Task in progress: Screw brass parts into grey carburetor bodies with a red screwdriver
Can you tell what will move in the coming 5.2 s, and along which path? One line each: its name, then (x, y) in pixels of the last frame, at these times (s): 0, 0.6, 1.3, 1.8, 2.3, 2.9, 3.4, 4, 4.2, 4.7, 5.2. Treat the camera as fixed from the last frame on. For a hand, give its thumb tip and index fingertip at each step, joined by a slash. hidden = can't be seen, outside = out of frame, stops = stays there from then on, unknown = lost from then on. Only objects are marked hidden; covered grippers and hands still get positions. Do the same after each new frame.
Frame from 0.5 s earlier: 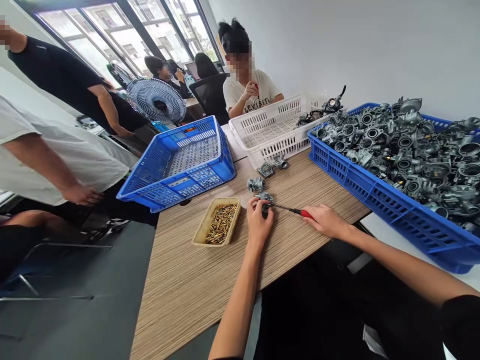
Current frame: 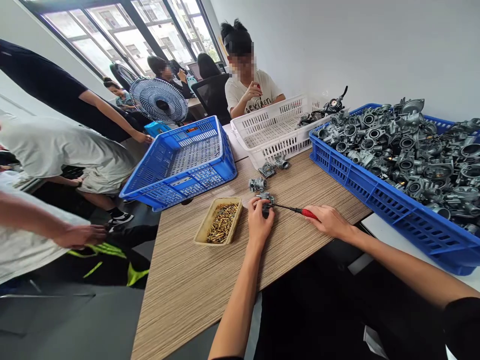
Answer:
left hand: (270, 208)/(270, 202) (270, 209)/(270, 203) (271, 210)/(271, 203) (271, 210)/(272, 203) (271, 210)/(272, 203) (272, 206)/(268, 203) (272, 207)/(268, 204) (273, 207)/(270, 203) (273, 207)/(269, 202) (270, 203)/(261, 195) (262, 201)/(267, 199)
right hand: (306, 218)/(304, 213) (308, 216)/(308, 213) (308, 215)/(311, 215) (308, 216)/(310, 214) (308, 214)/(312, 214) (312, 210)/(313, 211) (311, 211)/(313, 212) (311, 208)/(313, 210) (310, 210)/(312, 208) (310, 210)/(311, 198) (278, 211)/(280, 200)

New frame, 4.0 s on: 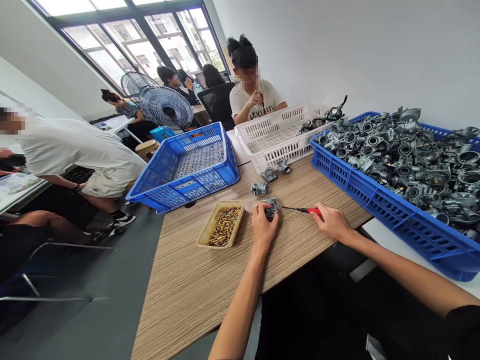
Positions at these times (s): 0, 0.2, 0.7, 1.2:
left hand: (275, 210)/(271, 207) (275, 210)/(271, 206) (272, 206)/(264, 199) (264, 204)/(269, 203)
right hand: (312, 212)/(314, 214) (311, 214)/(313, 212) (311, 214)/(312, 202) (280, 214)/(281, 204)

